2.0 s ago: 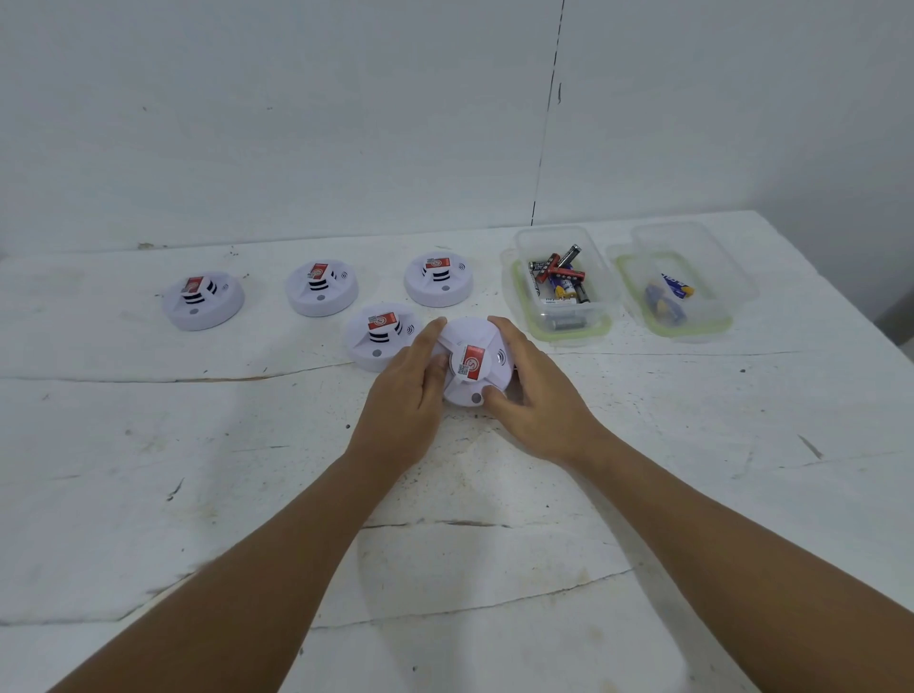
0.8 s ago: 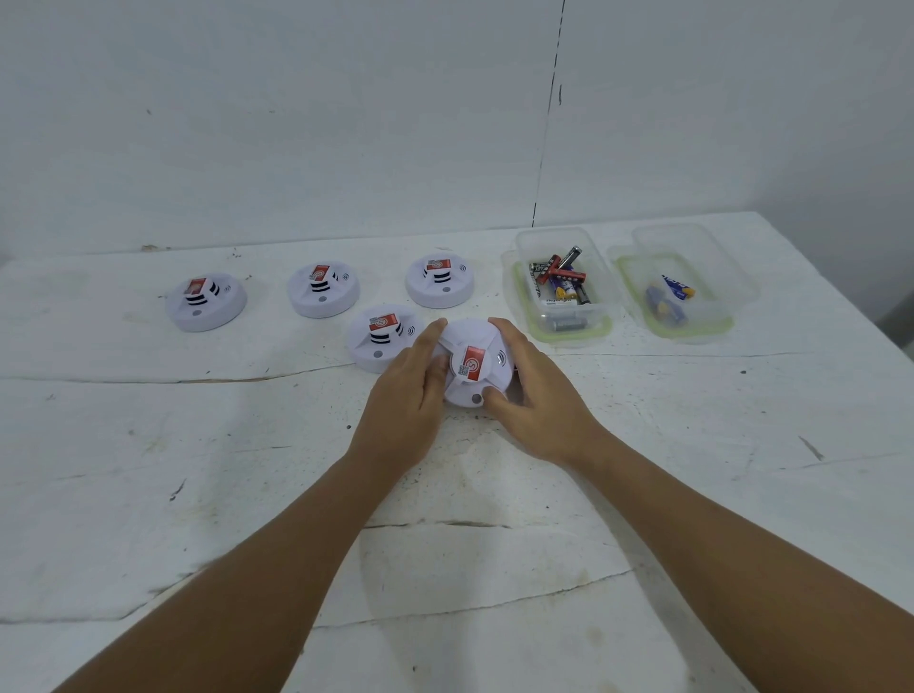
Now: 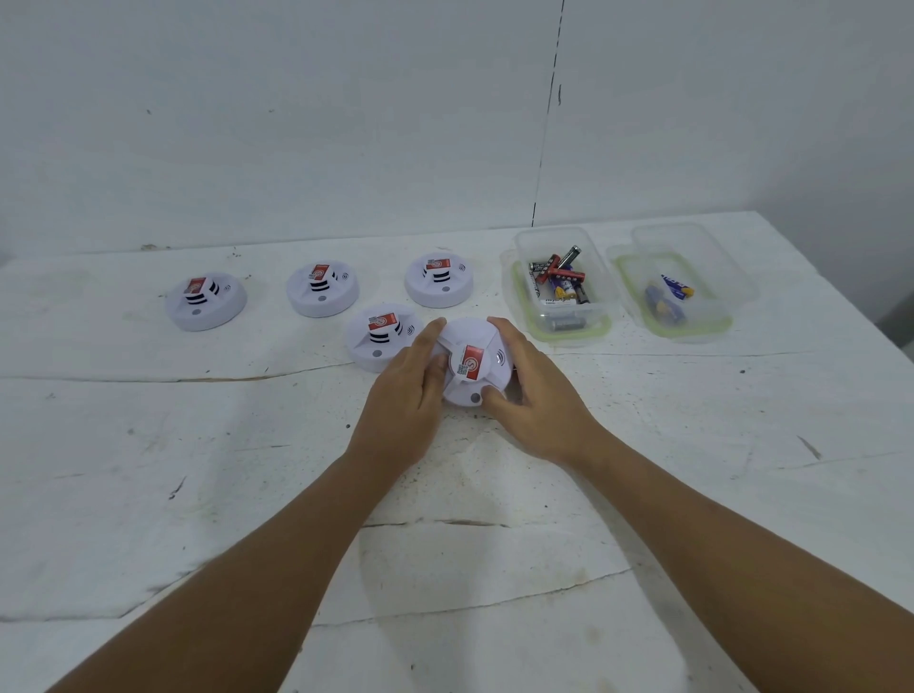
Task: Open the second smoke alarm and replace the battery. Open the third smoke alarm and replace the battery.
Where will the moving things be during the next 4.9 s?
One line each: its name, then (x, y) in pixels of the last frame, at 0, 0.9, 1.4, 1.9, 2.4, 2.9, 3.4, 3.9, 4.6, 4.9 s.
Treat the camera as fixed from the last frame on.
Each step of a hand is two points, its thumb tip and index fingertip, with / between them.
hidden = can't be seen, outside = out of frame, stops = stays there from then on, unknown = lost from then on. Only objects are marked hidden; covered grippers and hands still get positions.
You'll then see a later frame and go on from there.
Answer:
white round smoke alarm: (474, 361) (471, 361) (300, 361) (258, 351) stops
white round smoke alarm: (206, 302) (206, 302) (206, 302) (206, 302) (206, 302) (206, 302) (200, 285) (216, 262) (457, 299) (486, 316)
white plastic mounting plate: hidden hidden hidden hidden hidden hidden hidden (219, 253) (471, 294) (501, 311)
left hand: (437, 354)/(434, 317) (432, 355)/(432, 318) (258, 351)/(264, 331) (218, 331)/(232, 330) (222, 330)/(213, 330) (222, 308)/(186, 283) (221, 292)/(201, 271) (199, 248)/(246, 245) (439, 241)/(476, 258) (471, 258)/(509, 277)
right hand: (485, 389)/(475, 331) (482, 387)/(473, 330) (382, 365)/(377, 316) (365, 350)/(367, 311) (335, 333)/(342, 296) (222, 302)/(229, 281) (225, 289)/(232, 270) (223, 263)/(229, 226) (458, 316)/(463, 261) (483, 339)/(485, 279)

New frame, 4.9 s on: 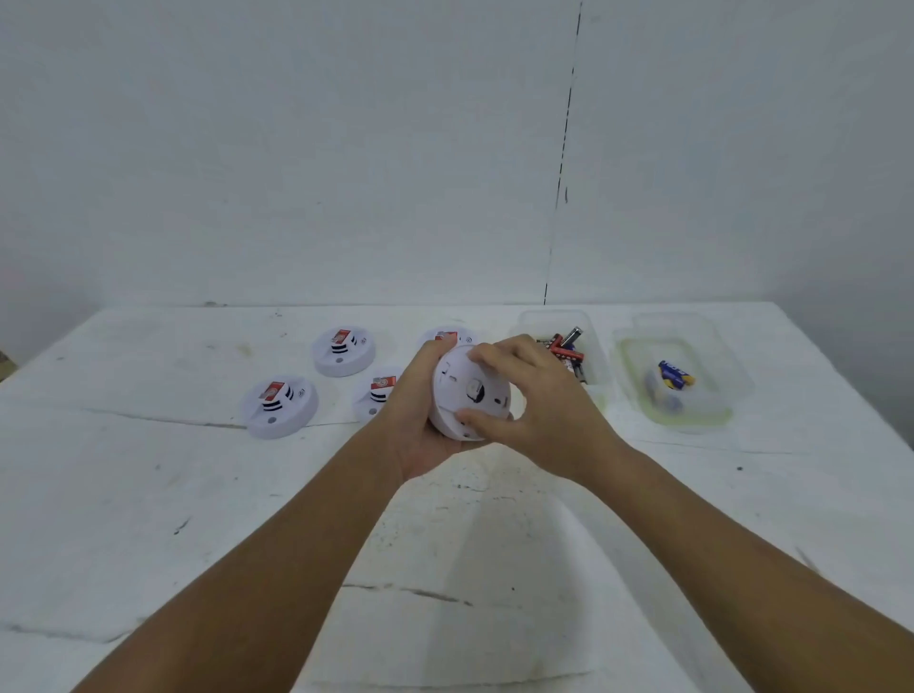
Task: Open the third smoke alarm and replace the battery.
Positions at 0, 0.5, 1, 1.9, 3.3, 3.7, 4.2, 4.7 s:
white round smoke alarm: (468, 393) (475, 405) (443, 386) (465, 400) (470, 410) (458, 400) stops
white plastic mounting plate: (476, 391) (486, 406) (509, 471) stops
black AA battery: hidden hidden (462, 393) (484, 407) (488, 421) (500, 416) (517, 411) hidden
black AA battery: hidden hidden (454, 390) (476, 403) (477, 420) (466, 404) (468, 397) (470, 404)
left hand: (459, 340)/(495, 359) (466, 355)/(502, 375) (433, 345)/(464, 354) (455, 357)/(489, 374) (460, 366)/(494, 384) (448, 357)/(477, 369) stops
right hand: (461, 415)/(470, 359) (465, 438)/(485, 375) (491, 500)/(505, 449) (481, 417)/(489, 390) (491, 402)/(502, 400) (530, 395)/(510, 390) (464, 416)/(472, 379) (469, 424)/(476, 393)

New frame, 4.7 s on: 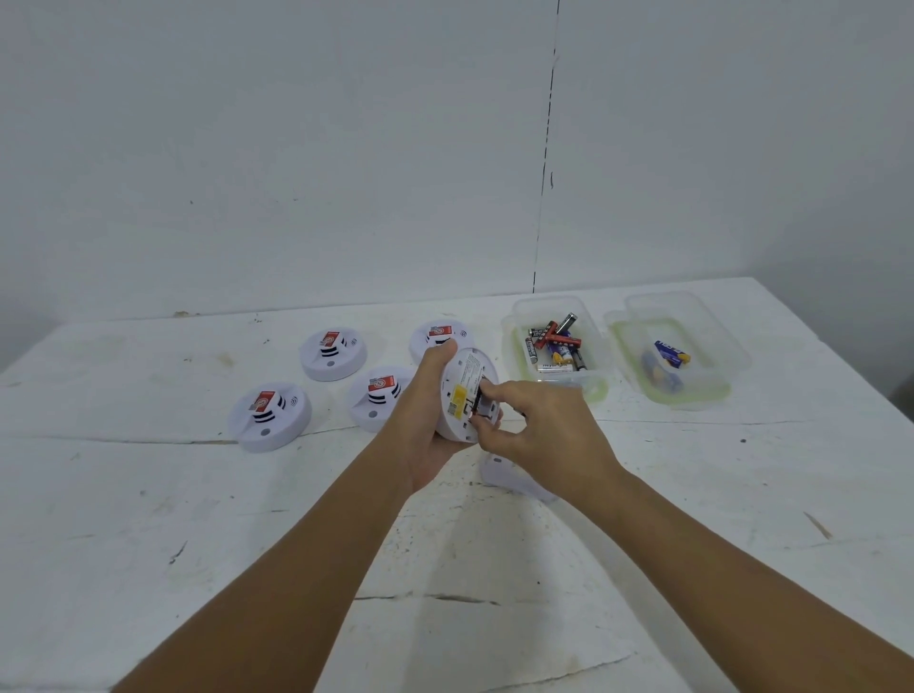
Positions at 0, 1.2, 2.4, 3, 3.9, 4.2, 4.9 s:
white round smoke alarm: (467, 394) (522, 363) (581, 324) (557, 327) (501, 329) (501, 331) (495, 334)
black AA battery: (477, 399) (538, 373) (686, 363) hidden hidden hidden hidden
left hand: (454, 346)/(480, 363) (512, 312)/(534, 331) (579, 273)/(588, 294) (556, 279)/(561, 297) (495, 282)/(507, 302) (495, 283)/(510, 301) (488, 287)/(501, 307)
right hand: (478, 419)/(482, 386) (537, 386)/(539, 365) (682, 331)/(675, 325) (659, 348)/(657, 313) (568, 331)/(558, 330) (551, 336)/(554, 336) (527, 360)/(525, 334)

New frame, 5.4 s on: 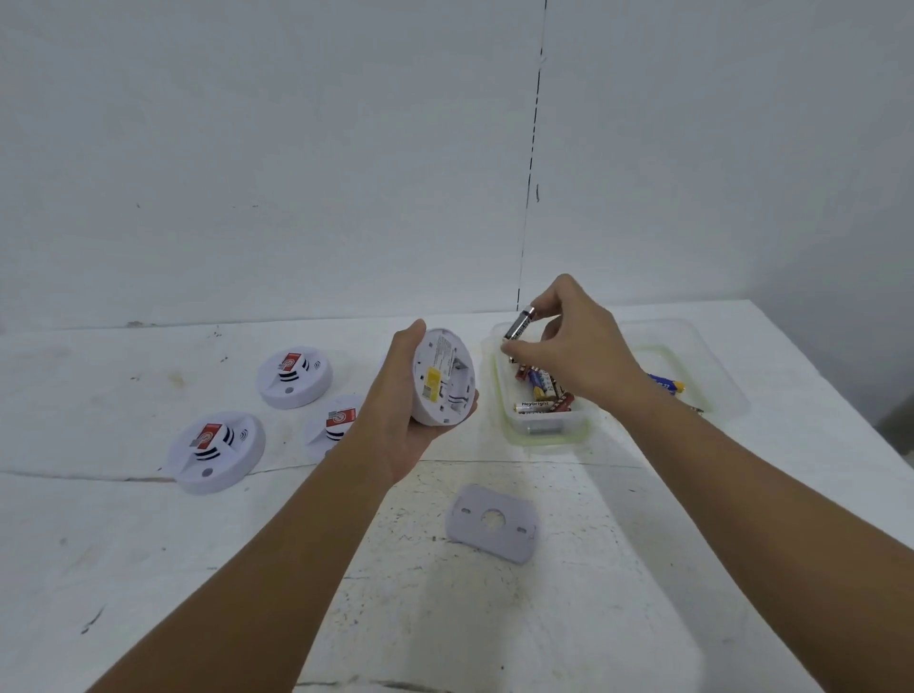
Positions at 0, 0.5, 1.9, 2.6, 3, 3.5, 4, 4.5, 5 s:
white round smoke alarm: (443, 377) (408, 407) (396, 432) (402, 419) (419, 413) (424, 412) (421, 408) (413, 406) (418, 413)
black and silver AA battery: (520, 324) (438, 411) (415, 437) (422, 426) (438, 422) (441, 423) (442, 417) (436, 412) (438, 420)
left hand: (426, 327)/(451, 342) (379, 361)/(426, 365) (364, 381)/(415, 386) (377, 367)/(426, 375) (391, 361)/(438, 369) (400, 359)/(442, 368) (398, 355)/(447, 368) (388, 352)/(435, 364) (398, 358)/(445, 372)
right hand: (507, 345)/(538, 317) (425, 439)/(457, 396) (419, 435)/(419, 409) (423, 425)/(427, 395) (428, 416)/(444, 391) (439, 412)/(449, 388) (450, 408)/(451, 385) (445, 413)/(449, 397) (446, 431)/(447, 400)

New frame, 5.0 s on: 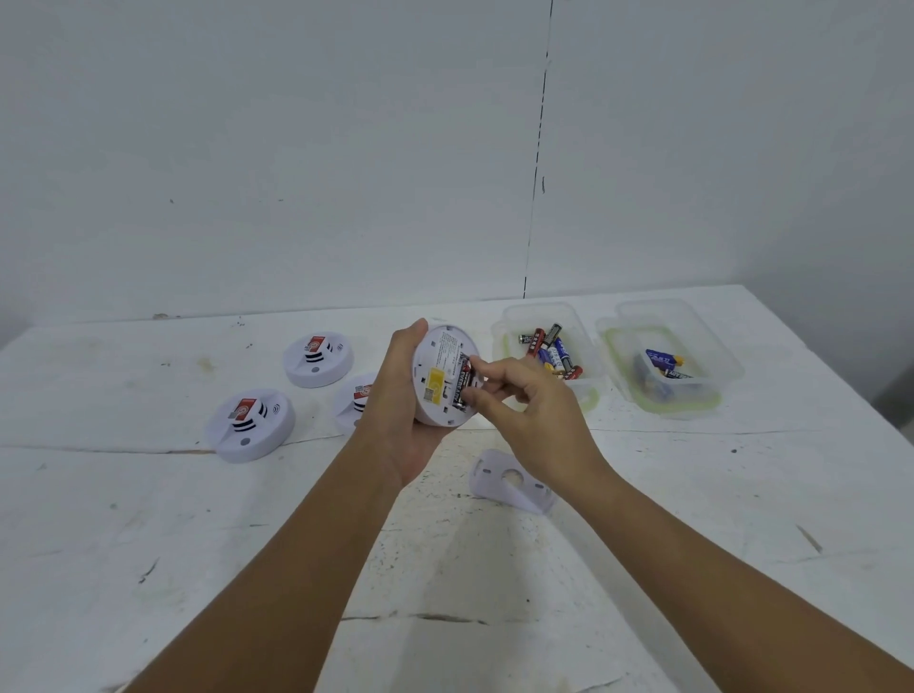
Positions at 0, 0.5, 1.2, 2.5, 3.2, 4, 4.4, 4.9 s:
white round smoke alarm: (446, 376) (464, 364) (469, 346) (448, 359) (468, 404) (459, 409) (449, 405) (441, 394)
black and silver AA battery: (463, 383) (478, 372) (479, 355) (460, 368) (484, 418) (472, 417) (471, 410) (469, 401)
black and silver AA battery: hidden hidden hidden (533, 297) (493, 394) (492, 419) (467, 416) (457, 397)
left hand: (427, 325)/(469, 340) (456, 314)/(479, 335) (462, 300)/(475, 318) (435, 312)/(458, 327) (446, 357)/(484, 367) (439, 363)/(475, 375) (429, 359)/(461, 365) (420, 348)/(461, 358)
right hand: (470, 393)/(470, 365) (488, 381)/(483, 355) (528, 335)/(529, 342) (539, 280)/(531, 285) (503, 372)/(509, 358) (490, 394)/(485, 399) (465, 401)/(460, 405) (455, 417)/(458, 379)

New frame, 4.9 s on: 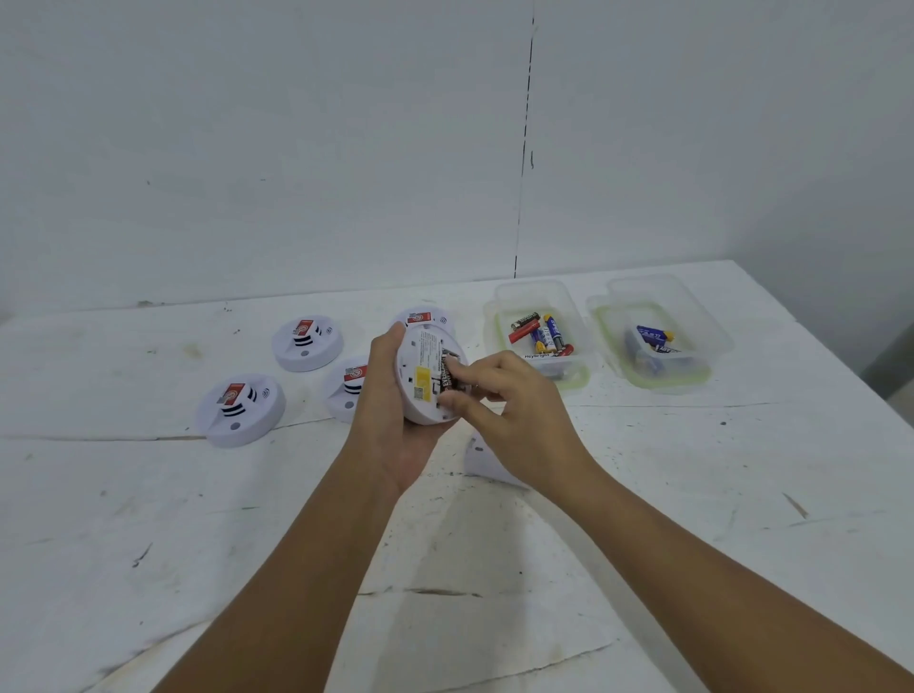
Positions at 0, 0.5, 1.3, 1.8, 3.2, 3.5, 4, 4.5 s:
white round smoke alarm: (431, 373) (432, 368) (435, 358) (427, 359) (416, 396) (411, 398) (420, 401) (436, 394)
white plastic mounting plate: (490, 460) (490, 460) (490, 460) (490, 460) (497, 452) (497, 445) (450, 396) (440, 394)
black and silver AA battery: (460, 380) (458, 371) (462, 362) (454, 361) (435, 404) (430, 406) hidden hidden
black and silver AA battery: (447, 376) (451, 373) (454, 366) (444, 361) (426, 402) (421, 403) hidden hidden
left hand: (409, 327)/(451, 337) (408, 321)/(447, 330) (410, 313)/(451, 323) (402, 315)/(447, 328) (400, 352)/(428, 362) (393, 354)/(423, 362) (406, 354)/(448, 359) (414, 343)/(452, 353)
right hand: (445, 395)/(448, 358) (460, 399)/(453, 361) (458, 388)/(460, 347) (451, 383)/(451, 357) (480, 478)/(474, 430) (482, 472)/(485, 419) (437, 420)/(435, 370) (428, 422)/(426, 368)

